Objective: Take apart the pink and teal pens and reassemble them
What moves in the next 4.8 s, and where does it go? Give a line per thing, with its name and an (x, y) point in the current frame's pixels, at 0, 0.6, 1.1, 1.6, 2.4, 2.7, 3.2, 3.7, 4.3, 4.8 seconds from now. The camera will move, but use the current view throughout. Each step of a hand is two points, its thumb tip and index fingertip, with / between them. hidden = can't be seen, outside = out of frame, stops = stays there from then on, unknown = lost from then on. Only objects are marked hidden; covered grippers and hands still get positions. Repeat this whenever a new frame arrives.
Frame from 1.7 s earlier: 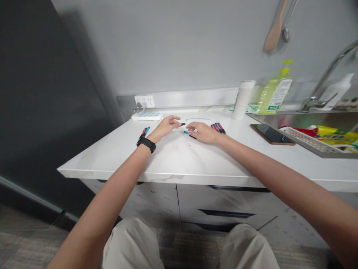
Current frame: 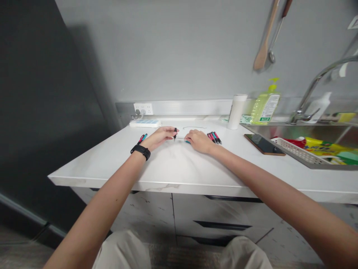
teal pen (barrel): (189, 141) (189, 141) (189, 141) (189, 141) (189, 141) (189, 141) (190, 132) (192, 132) (190, 134) (192, 130)
black pen grip section: (175, 134) (178, 137) (178, 139) (180, 140) (178, 139) (174, 136) (172, 138) (174, 138) (179, 138) (182, 137)
white ink refill: (181, 140) (183, 144) (195, 124) (188, 128) (184, 129) (179, 128) (179, 134) (180, 135) hidden hidden
left hand: (178, 135)/(179, 133) (180, 139)/(180, 136) (180, 141)/(182, 138) (182, 143)/(184, 140) (181, 141)/(182, 138) (177, 138)/(178, 136) (171, 141)/(174, 139) (172, 141)/(176, 140) (180, 139)/(181, 138) (181, 143)/(182, 139)
right hand: (189, 139)/(185, 141) (189, 142)/(187, 144) (189, 128)/(191, 125) (186, 132)/(183, 132) (186, 135)/(184, 122) (191, 143)/(188, 140) (195, 131)/(189, 132) (196, 131)/(189, 131) (191, 130)/(188, 130) (192, 126)/(195, 121)

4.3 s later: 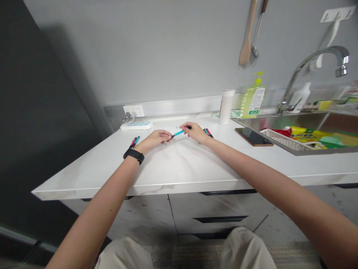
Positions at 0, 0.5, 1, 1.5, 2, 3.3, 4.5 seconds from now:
black pen grip section: (171, 137) (174, 136) (173, 137) (172, 134) (171, 135) (170, 135) (180, 119)
left hand: (172, 139)/(173, 137) (174, 143)/(174, 138) (174, 144)/(174, 138) (171, 137)/(170, 137) (169, 135)/(167, 136) (169, 135)/(167, 135) (164, 127)/(162, 125)
right hand: (183, 129)/(180, 129) (183, 125)/(186, 119) (182, 126)/(185, 119) (181, 130)/(183, 125) (179, 136)/(181, 132) (178, 132)/(181, 132) (179, 134)/(176, 133)

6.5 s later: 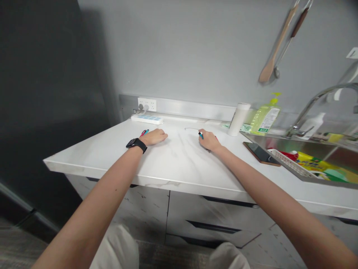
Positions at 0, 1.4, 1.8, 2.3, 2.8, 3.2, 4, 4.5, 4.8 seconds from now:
teal pen (barrel): (147, 132) (148, 131) (148, 131) (147, 131) (149, 132) (158, 133) (182, 133) (180, 135) (182, 136)
black pen grip section: hidden hidden hidden hidden (151, 131) (163, 133) (191, 134) (171, 128) (173, 129)
left hand: (165, 137)/(161, 142) (148, 134)/(142, 132) (148, 136)/(144, 133) (148, 135)/(144, 132) (147, 136)/(144, 133) (154, 135)/(152, 134) (176, 132)/(174, 130) (173, 131)/(172, 121) (174, 132)/(172, 122)
right hand: (201, 137)/(198, 132) (203, 143)/(201, 141) (202, 140)/(201, 139) (201, 140)/(199, 139) (200, 141)/(199, 140) (200, 140)/(198, 138) (190, 139)/(189, 136) (193, 147)/(186, 137) (188, 145)/(184, 138)

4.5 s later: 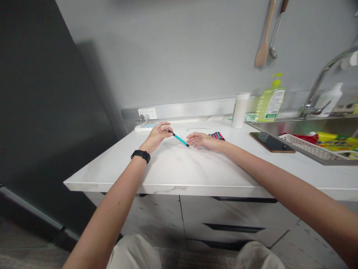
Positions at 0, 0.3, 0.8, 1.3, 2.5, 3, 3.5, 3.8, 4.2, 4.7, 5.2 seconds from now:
teal pen (barrel): (180, 139) (182, 140) (189, 139) (185, 138) (186, 137) stops
black pen grip section: (171, 133) (173, 134) (182, 143) (176, 139) (178, 138) (177, 135) (177, 136) (179, 138) (175, 141) (175, 143) (174, 145)
left hand: (173, 136)/(171, 126) (174, 137)/(172, 127) (182, 148)/(181, 145) (178, 136)/(175, 139) (180, 141)/(178, 139) (181, 140)/(180, 138) (180, 140)/(179, 137) (180, 135)/(178, 143) (181, 140)/(180, 142) (180, 142)/(181, 144) (180, 144)/(181, 143)
right hand: (196, 148)/(188, 139) (190, 146)/(186, 141) (193, 133)/(193, 136) (191, 134)/(193, 136) (192, 139)/(192, 137) (192, 140)/(193, 136) (192, 140)/(193, 135) (193, 140)/(193, 135) (193, 140)/(193, 136) (193, 138)/(193, 135) (193, 136)/(193, 134)

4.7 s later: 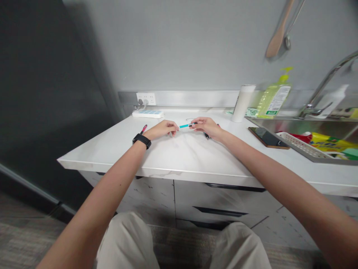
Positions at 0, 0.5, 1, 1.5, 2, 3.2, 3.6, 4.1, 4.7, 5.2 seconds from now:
teal pen (barrel): (185, 126) (187, 125) (189, 130) (193, 131) (193, 131) (185, 134) (185, 131) stops
black pen grip section: (173, 130) (172, 132) (167, 141) (167, 140) (168, 139) (172, 128) (179, 117) (178, 128) (175, 132) hidden
white ink refill: hidden (179, 128) (180, 135) (178, 134) (178, 134) (173, 116) (184, 102) (185, 116) (192, 119) (193, 121)
left hand: (179, 130)/(179, 132) (178, 131)/(179, 131) (180, 141)/(178, 137) (174, 139)/(174, 137) (173, 137)/(173, 134) (175, 122)/(170, 121) (184, 110)/(180, 111) (185, 122)/(181, 122) (182, 127)/(179, 124) (172, 133)/(176, 130)
right hand: (192, 126)/(192, 123) (192, 125)/(193, 122) (192, 129)/(193, 127) (197, 128)/(194, 126) (197, 128)/(194, 126) (189, 133)/(185, 132) (185, 124)/(181, 124) (183, 122)/(184, 125) (191, 120)/(193, 122) (194, 122)/(196, 123)

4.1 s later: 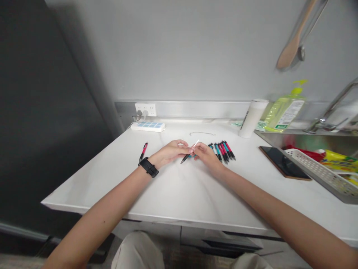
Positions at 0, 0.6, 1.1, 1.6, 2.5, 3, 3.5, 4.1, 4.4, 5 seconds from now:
black pen grip section: (186, 157) (182, 159) hidden hidden hidden hidden (172, 154) (175, 157) (174, 157) (178, 149)
white ink refill: (195, 145) (201, 145) (203, 147) (200, 148) (206, 144) (195, 164) stops
small pen spring: hidden hidden hidden hidden (187, 151) (180, 157) (184, 160) stops
left hand: (194, 151)/(189, 147) (190, 155)/(186, 148) (178, 156)/(181, 152) (185, 159)/(185, 159) (182, 153)/(183, 156) (177, 156)/(177, 158) (170, 158)/(168, 156) (172, 161)/(169, 162) (172, 161)/(168, 162) (179, 150)/(175, 154)
right hand: (191, 148)/(192, 150) (199, 143)/(201, 145) (202, 144)/(204, 145) (199, 146)/(200, 147) (204, 143)/(203, 141) (192, 162)/(188, 157) (196, 157)/(192, 156) (194, 159)/(191, 158) (193, 160)/(189, 161) (196, 157)/(191, 155)

